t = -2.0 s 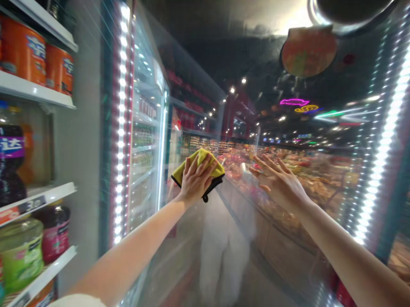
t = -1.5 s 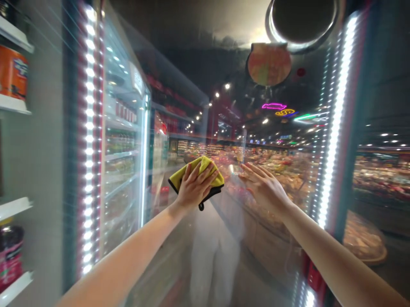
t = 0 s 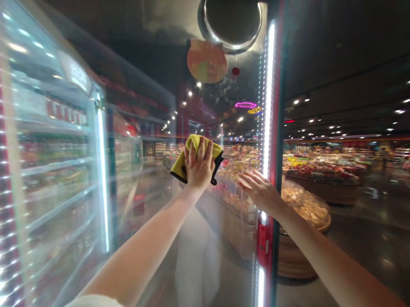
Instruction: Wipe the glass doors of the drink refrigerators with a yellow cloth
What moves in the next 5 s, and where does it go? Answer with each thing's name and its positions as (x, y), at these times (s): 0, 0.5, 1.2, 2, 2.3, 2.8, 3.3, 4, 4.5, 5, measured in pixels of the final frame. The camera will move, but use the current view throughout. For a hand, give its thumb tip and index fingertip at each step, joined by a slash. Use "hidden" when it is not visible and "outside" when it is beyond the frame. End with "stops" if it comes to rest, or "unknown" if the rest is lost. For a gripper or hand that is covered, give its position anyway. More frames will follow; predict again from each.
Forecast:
yellow cloth with black trim: (197, 158) (203, 153) (234, 159) (246, 170) (276, 140) (272, 180) (273, 168) (249, 193) (228, 190) (213, 195)
left hand: (212, 159)/(212, 141) (217, 157)/(219, 142) (245, 164)/(249, 147) (256, 170)/(258, 165) (291, 143)/(293, 133) (287, 189)/(289, 181) (285, 172)/(284, 156) (260, 198)/(264, 183) (236, 192)/(237, 178) (220, 196)/(220, 181)
right hand: (246, 187)/(238, 184) (253, 190)/(242, 185) (276, 185)/(267, 180) (287, 186)/(276, 180) (310, 169)/(298, 163) (311, 183)/(297, 176) (311, 178)/(300, 165) (295, 189)/(283, 182) (275, 197)/(263, 189) (268, 204)/(257, 196)

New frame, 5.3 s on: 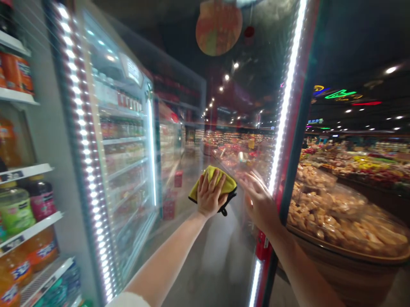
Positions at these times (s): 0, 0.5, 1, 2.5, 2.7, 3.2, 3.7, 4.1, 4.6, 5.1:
yellow cloth with black trim: (213, 188) (195, 182) (177, 181) (127, 185) (133, 186) (119, 189) (107, 192) (102, 184) (85, 176) (87, 182)
left hand: (224, 192)/(223, 176) (206, 187)/(210, 174) (187, 185)/(188, 170) (135, 183)/(133, 171) (143, 190)/(143, 177) (129, 188)/(128, 177) (118, 187)/(107, 177) (108, 179)/(102, 170) (94, 172)/(91, 162) (96, 178)/(93, 169)
right hand: (249, 193)/(235, 181) (228, 190)/(216, 179) (213, 187)/(205, 177) (158, 191)/(154, 183) (147, 191)/(141, 183) (145, 191)/(136, 181) (144, 192)/(139, 183) (116, 191)/(118, 183) (111, 187)/(111, 182) (117, 195)/(118, 190)

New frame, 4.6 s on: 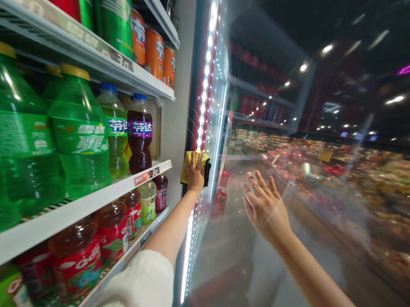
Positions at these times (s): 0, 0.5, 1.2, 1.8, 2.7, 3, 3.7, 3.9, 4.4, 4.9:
yellow cloth with black trim: (195, 168) (196, 174) (223, 205) (233, 209) (250, 175) (261, 200) (312, 199) (349, 211) (402, 222) outside
left hand: (202, 165)/(200, 154) (203, 172)/(201, 161) (230, 209)/(230, 194) (243, 217)/(247, 206) (261, 177)/(261, 160) (272, 211)/(286, 203) (323, 202)/(327, 181) (368, 223)/(385, 206) outside outside
right hand: (247, 196)/(241, 188) (245, 205)/(240, 197) (261, 223)/(254, 215) (293, 233)/(284, 226) (371, 265)/(350, 237) (374, 264)/(346, 232) outside outside outside outside

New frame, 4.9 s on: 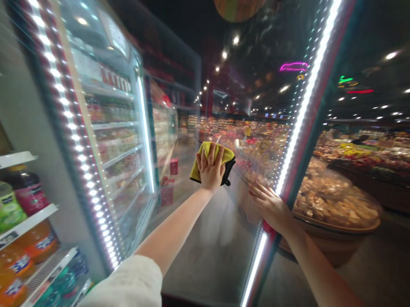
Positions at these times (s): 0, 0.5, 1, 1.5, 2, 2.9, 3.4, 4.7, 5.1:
yellow cloth with black trim: (212, 163) (226, 176) (242, 194) (249, 190) (280, 198) (248, 218) (240, 226) (181, 210) (172, 204)
left hand: (222, 164)/(221, 148) (236, 180)/(242, 167) (252, 198)/(266, 197) (259, 197)/(268, 196) (295, 213)/(305, 209) (255, 222)/(266, 222) (246, 231)/(255, 231) (187, 213)/(187, 202) (174, 208)/(180, 199)
right hand: (258, 200)/(247, 195) (276, 201)/(267, 197) (291, 212)/(276, 203) (300, 217)/(288, 209) (341, 233)/(323, 216) (292, 239)/(280, 227) (254, 236)/(246, 228) (230, 228)/(228, 215) (203, 226)/(196, 213)

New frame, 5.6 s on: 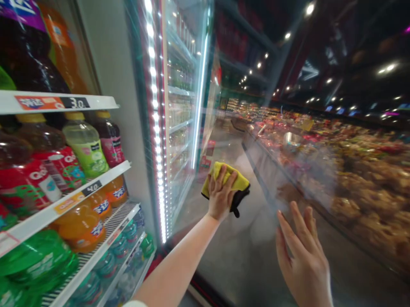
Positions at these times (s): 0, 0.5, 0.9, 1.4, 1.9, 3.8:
yellow cloth with black trim: (225, 185) (216, 188) (210, 189) (181, 183) (171, 186) hidden
left hand: (232, 189)/(234, 174) (223, 192)/(224, 177) (217, 191)/(215, 175) (185, 178)/(180, 165) (174, 181)/(170, 170) unknown
right hand: (279, 232)/(280, 213) (264, 230)/(265, 212) (256, 226)/(258, 208) (238, 211)/(236, 191) (243, 212)/(236, 193) (265, 248)/(256, 231)

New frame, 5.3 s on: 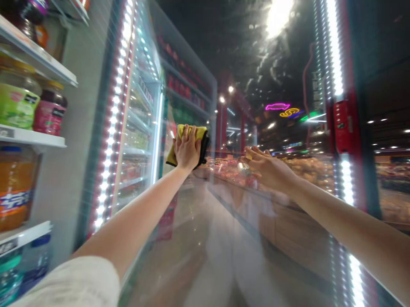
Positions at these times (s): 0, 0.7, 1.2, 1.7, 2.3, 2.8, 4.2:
yellow cloth with black trim: (188, 145) (226, 138) (240, 134) (282, 137) (308, 126) (292, 140) (214, 191)
left hand: (201, 143)/(200, 130) (239, 137)/(238, 123) (256, 135)/(257, 119) (303, 142)/(307, 128) (336, 126)/(335, 109) (315, 147)/(317, 130) (223, 190)/(225, 173)
right hand: (256, 172)/(242, 161) (290, 155)/(275, 148) (319, 145)/(303, 143) (347, 138)/(333, 138) (371, 125)/(338, 117) (364, 136)/(338, 122) (248, 161)/(235, 155)

